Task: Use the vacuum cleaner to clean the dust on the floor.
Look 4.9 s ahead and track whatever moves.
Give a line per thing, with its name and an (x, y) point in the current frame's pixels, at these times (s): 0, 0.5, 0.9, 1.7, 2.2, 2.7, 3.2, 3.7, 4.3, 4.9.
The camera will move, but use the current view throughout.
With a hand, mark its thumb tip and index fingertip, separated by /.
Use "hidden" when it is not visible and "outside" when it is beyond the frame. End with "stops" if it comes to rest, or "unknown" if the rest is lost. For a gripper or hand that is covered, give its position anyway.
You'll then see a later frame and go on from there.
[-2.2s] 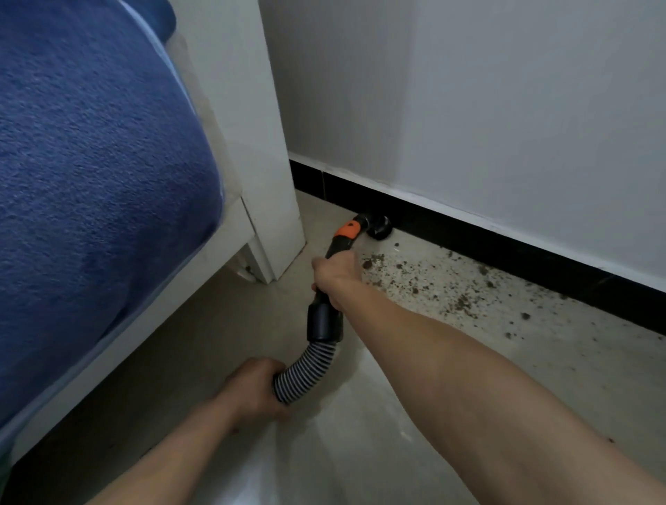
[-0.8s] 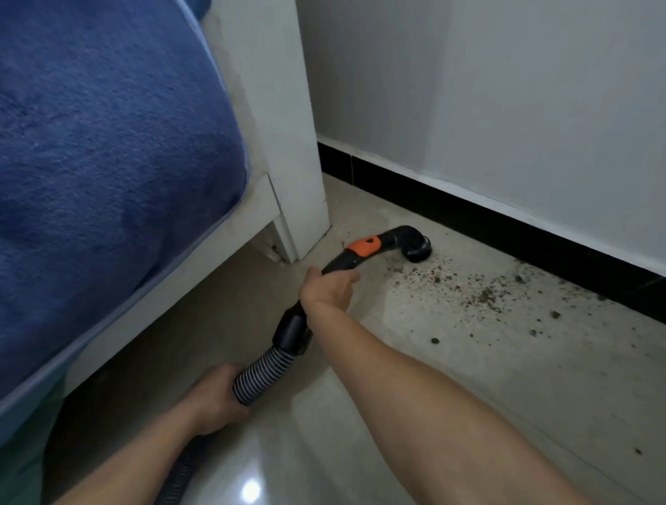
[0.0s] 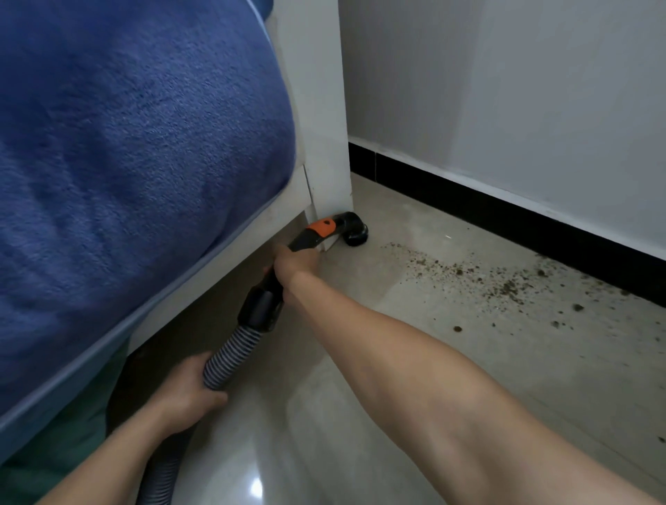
black vacuum hose wand with orange band and brush nozzle: (301, 243) (330, 255) (390, 270) (317, 276) (459, 314) (302, 297) (405, 327) (329, 340) (348, 356) (349, 294)
left hand: (225, 405)/(223, 383) (250, 410)/(250, 382) (297, 410)/(304, 374) (225, 437)/(234, 404) (336, 429)/(347, 396) (222, 425)/(224, 396) (309, 430)/(317, 398) (226, 433)/(228, 403) (243, 432)/(248, 402) (282, 421)/(281, 388)
right hand: (275, 248)/(292, 252) (305, 260)/(327, 266) (365, 272)/(388, 281) (291, 280)/(315, 288) (433, 310)/(453, 324) (276, 299)/(300, 309) (378, 319)/(398, 336) (293, 333)/(316, 347) (314, 341)/(335, 361) (319, 300)/(337, 307)

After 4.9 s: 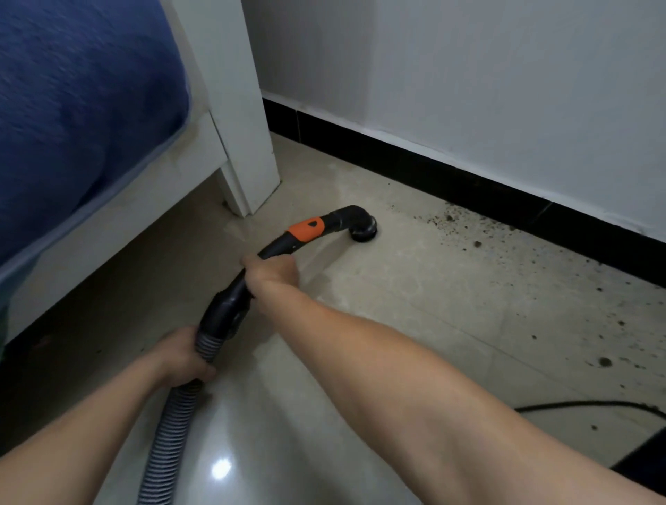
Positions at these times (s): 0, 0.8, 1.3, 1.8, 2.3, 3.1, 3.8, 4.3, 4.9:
black vacuum hose wand with orange band and brush nozzle: (274, 249) (323, 191) (230, 210) (233, 247) (246, 280) (385, 216) (406, 209) (345, 210) (457, 247)
left hand: (213, 379)/(211, 349) (301, 311)/(295, 291) (186, 342)/(181, 319) (168, 377)/(165, 350) (171, 398)/(169, 366) (309, 299)/(315, 279) (342, 313)/(343, 289) (292, 325)/(294, 302) (380, 341)/(385, 319)
right hand: (242, 257)/(263, 264) (298, 210)/(311, 207) (195, 226)/(212, 228) (193, 253)/(214, 262) (210, 286)/(234, 291) (352, 220)/(366, 227) (380, 211)/(397, 221) (317, 218)/(329, 226) (429, 250)/(441, 258)

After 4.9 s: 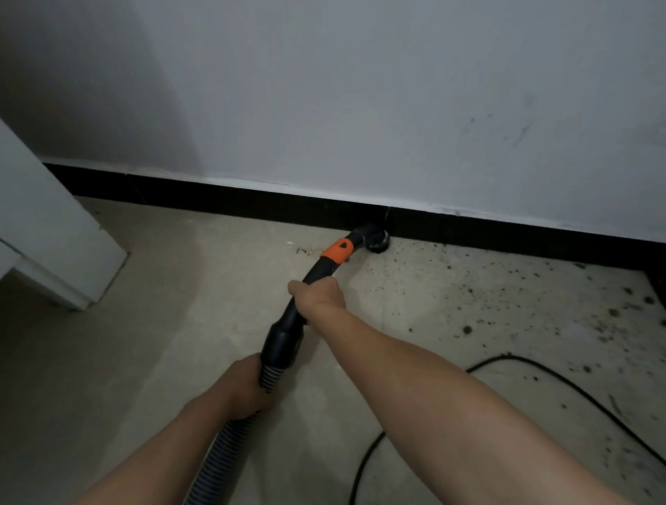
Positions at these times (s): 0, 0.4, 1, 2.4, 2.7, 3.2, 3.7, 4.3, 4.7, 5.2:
black vacuum hose wand with orange band and brush nozzle: (316, 273) (357, 272) (217, 286) (292, 320) (274, 334) (258, 347) (241, 361) (295, 358) (255, 344) (283, 397)
left hand: (266, 397)/(271, 368) (299, 390)/(301, 353) (163, 443)/(173, 404) (213, 442)/(225, 406) (177, 432)/(189, 395) (160, 406)/(178, 366) (215, 440)/(204, 416) (254, 420)/(252, 388) (232, 413)/(222, 392) (225, 392)/(238, 378)
right hand: (291, 285)/(306, 288) (328, 280)/(345, 283) (184, 305)/(204, 307) (260, 326)/(284, 331) (238, 334)/(260, 341) (305, 318)/(310, 328) (253, 312)/(260, 311) (316, 304)/(317, 307) (263, 293)/(266, 297) (325, 379)/(324, 386)

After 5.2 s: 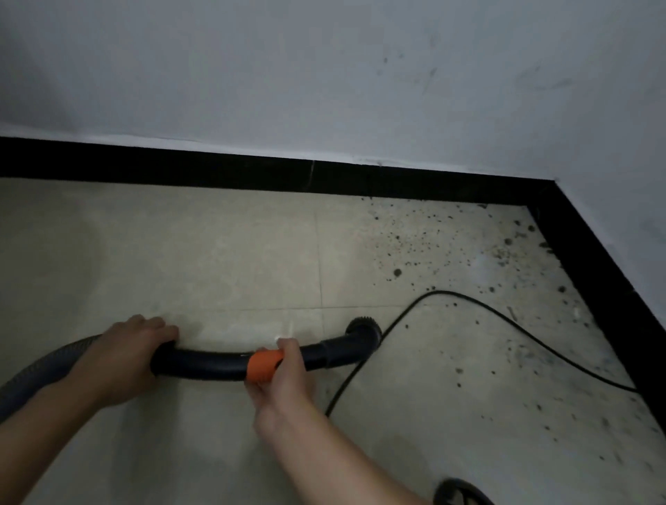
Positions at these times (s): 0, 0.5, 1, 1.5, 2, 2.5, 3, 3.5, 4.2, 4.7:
black vacuum hose wand with orange band and brush nozzle: (224, 367) (301, 318) (298, 284) (329, 258) (272, 285) (278, 318) (271, 359) (320, 377) (346, 404) (309, 403)
left hand: (154, 377)/(168, 358) (255, 332)/(253, 319) (270, 319)/(263, 307) (311, 291)/(300, 282) (248, 326)/(238, 320) (236, 356)/(234, 344) (206, 361)/(227, 346) (271, 359)/(284, 348) (294, 382)/(306, 371) (238, 384)/(276, 367)
right hand: (267, 339)/(266, 346) (339, 289)/(341, 300) (326, 245)/(332, 254) (345, 221)/(348, 222) (284, 241)/(289, 244) (310, 279)/(315, 287) (318, 344)/(317, 348) (369, 369)/(362, 377) (398, 398)/(390, 403) (365, 411)/(348, 422)

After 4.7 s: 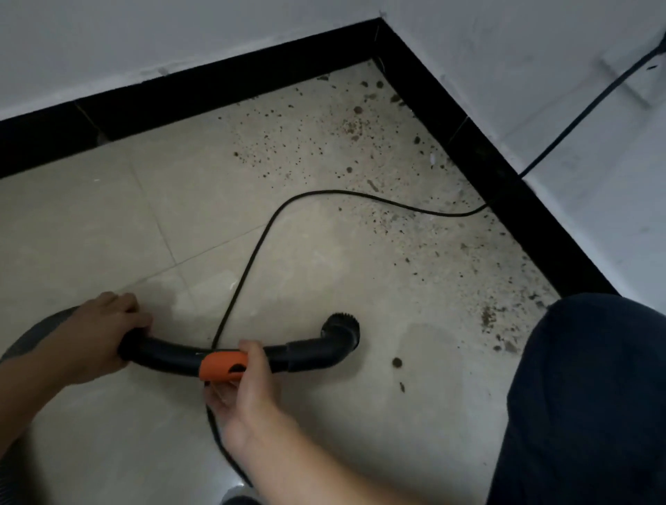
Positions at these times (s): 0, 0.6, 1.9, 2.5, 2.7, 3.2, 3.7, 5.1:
black vacuum hose wand with orange band and brush nozzle: (182, 360) (271, 328) (256, 294) (264, 260) (229, 264) (179, 289) (174, 252) (154, 269)
left hand: (106, 377)/(137, 345) (216, 331)/(225, 316) (226, 351)/(219, 336) (235, 297)/(229, 282) (203, 314)/(191, 299) (155, 345)/(145, 335) (158, 300)/(146, 293) (140, 316)/(123, 311)
right hand: (230, 344)/(224, 358) (319, 312)/(314, 322) (277, 232)/(284, 236) (303, 206)/(302, 212) (261, 207)/(263, 213) (202, 226)/(205, 229) (190, 191)/(195, 195) (159, 206)/(165, 215)

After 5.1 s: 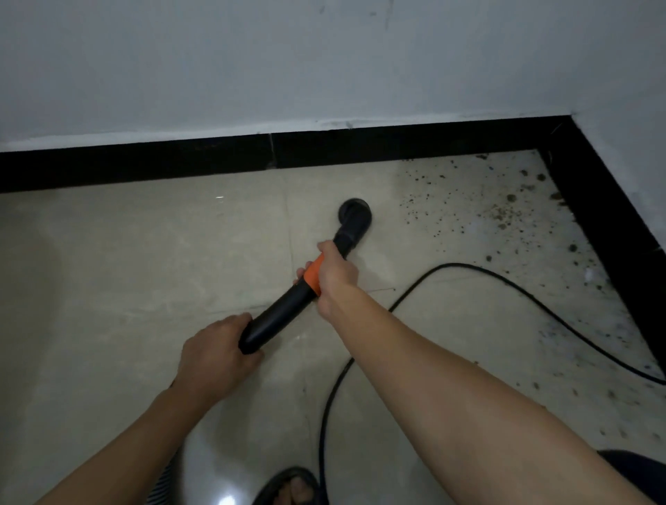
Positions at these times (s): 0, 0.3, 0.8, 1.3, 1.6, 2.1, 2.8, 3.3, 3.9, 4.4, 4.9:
black vacuum hose wand with orange band and brush nozzle: (286, 307) (266, 379) (344, 323) (354, 302) (342, 297) (347, 241) (368, 260) (366, 246) (374, 214) (392, 244) (400, 234)
left hand: (259, 348)/(249, 339) (223, 418)/(222, 401) (304, 350)/(304, 340) (323, 335)/(323, 324) (313, 328)/(309, 319) (321, 269)/(317, 261) (325, 285)/(324, 272) (335, 268)/(332, 258) (342, 237)/(340, 226) (342, 264)/(352, 245) (351, 265)/(358, 244)
right hand: (310, 248)/(312, 258) (313, 330)/(315, 336) (392, 276)/(389, 288) (395, 254)/(395, 264) (377, 247)/(379, 256) (373, 193)/(375, 203) (413, 224)/(410, 232) (409, 207)/(407, 217) (409, 177)/(407, 185) (440, 218)/(437, 224) (442, 202)/(441, 210)

